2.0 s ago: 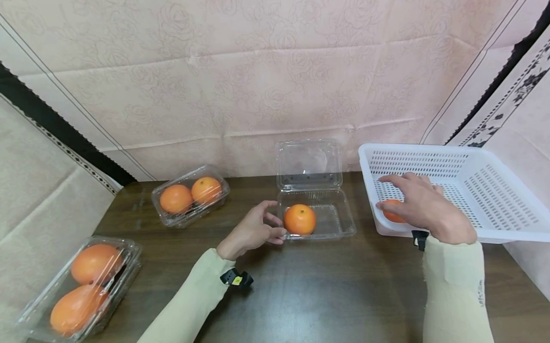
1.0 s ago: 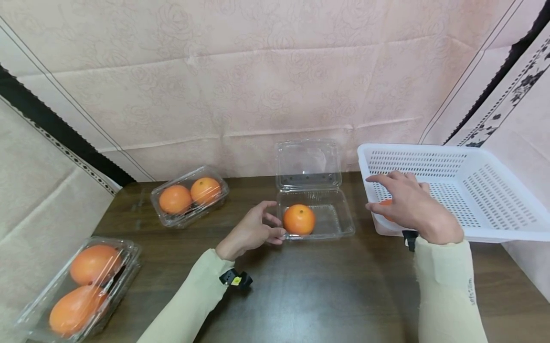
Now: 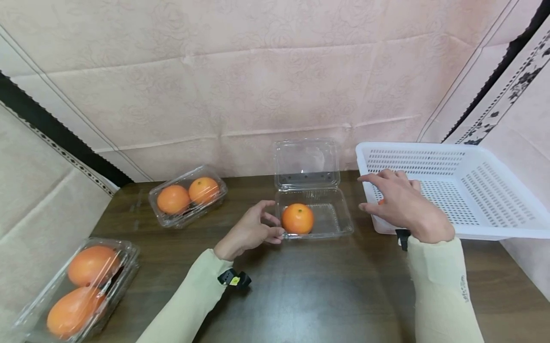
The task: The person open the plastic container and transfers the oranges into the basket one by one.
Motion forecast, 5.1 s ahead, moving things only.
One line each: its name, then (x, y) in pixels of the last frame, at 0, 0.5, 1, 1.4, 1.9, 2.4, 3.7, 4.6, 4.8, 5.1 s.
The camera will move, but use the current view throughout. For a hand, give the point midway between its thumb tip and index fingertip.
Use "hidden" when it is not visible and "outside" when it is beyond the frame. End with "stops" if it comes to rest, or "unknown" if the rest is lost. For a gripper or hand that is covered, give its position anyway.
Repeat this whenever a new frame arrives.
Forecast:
right hand: (357, 193) (354, 194) (351, 194) (349, 194) (346, 195) (344, 197) (338, 200) (328, 204) stops

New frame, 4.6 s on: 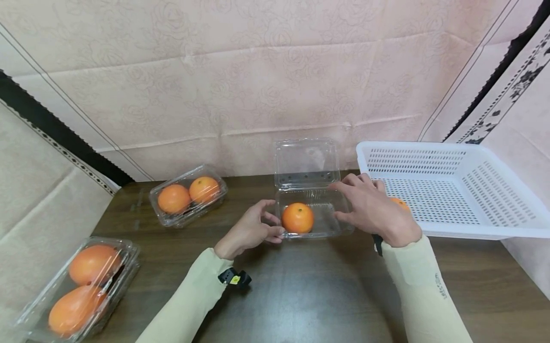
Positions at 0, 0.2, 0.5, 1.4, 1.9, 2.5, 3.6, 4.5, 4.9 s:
right hand: (328, 203) (327, 205) (324, 204) (316, 207) (311, 210) (307, 211) (299, 215) (293, 218) (290, 219)

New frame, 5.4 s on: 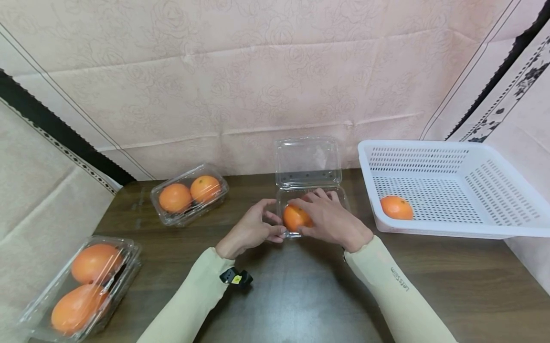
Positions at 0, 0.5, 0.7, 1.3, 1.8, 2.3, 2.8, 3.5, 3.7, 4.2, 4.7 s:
orange: (298, 217) (299, 217) (299, 217) (301, 217) (302, 217) (303, 216) (305, 215) (307, 214) (308, 214) (311, 213) (314, 211)
right hand: (291, 218) (292, 219) (292, 219) (294, 218) (295, 218) (297, 217) (297, 216) (299, 215) (300, 215) stops

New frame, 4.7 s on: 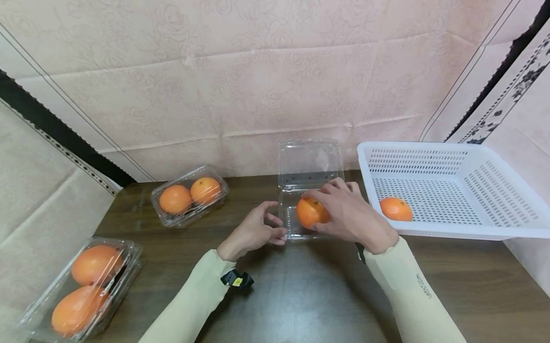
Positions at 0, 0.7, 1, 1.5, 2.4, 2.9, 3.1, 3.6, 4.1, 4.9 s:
orange: (314, 212) (317, 213) (319, 212) (324, 210) (329, 206) (334, 205) (336, 204) (340, 202) (346, 199) (356, 196)
right hand: (304, 214) (308, 214) (310, 214) (315, 212) (321, 209) (326, 206) (328, 206) (332, 205) (337, 202) (349, 195)

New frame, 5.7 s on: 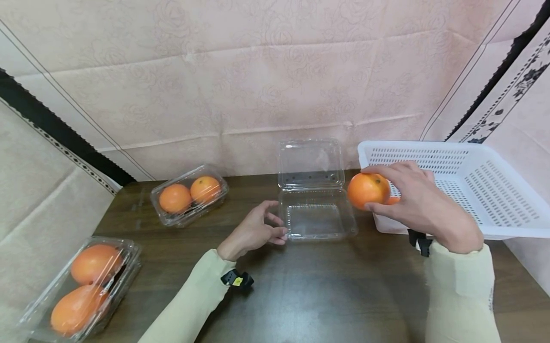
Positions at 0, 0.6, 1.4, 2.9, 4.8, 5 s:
orange: (369, 191) (377, 190) (387, 188) (398, 194) (395, 203) (395, 204)
right hand: (362, 191) (369, 189) (377, 188) (389, 190) (388, 203) (388, 204)

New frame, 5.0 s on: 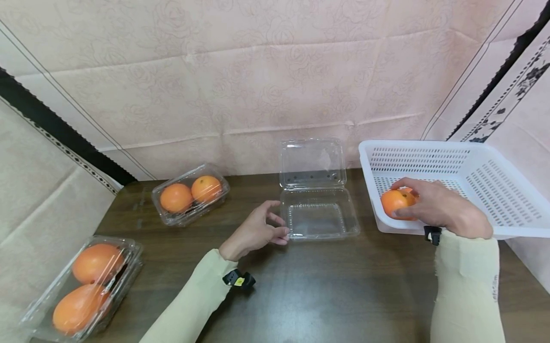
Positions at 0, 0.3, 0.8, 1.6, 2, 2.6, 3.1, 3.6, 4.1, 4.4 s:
left hand: (282, 217) (282, 217) (282, 217) (282, 217) (282, 216) (277, 210) (265, 203) (236, 196) (195, 196) (186, 200)
right hand: (389, 203) (389, 204) (391, 205) (389, 199) (373, 193) (349, 199) (344, 205) (342, 213) (350, 217) (350, 223)

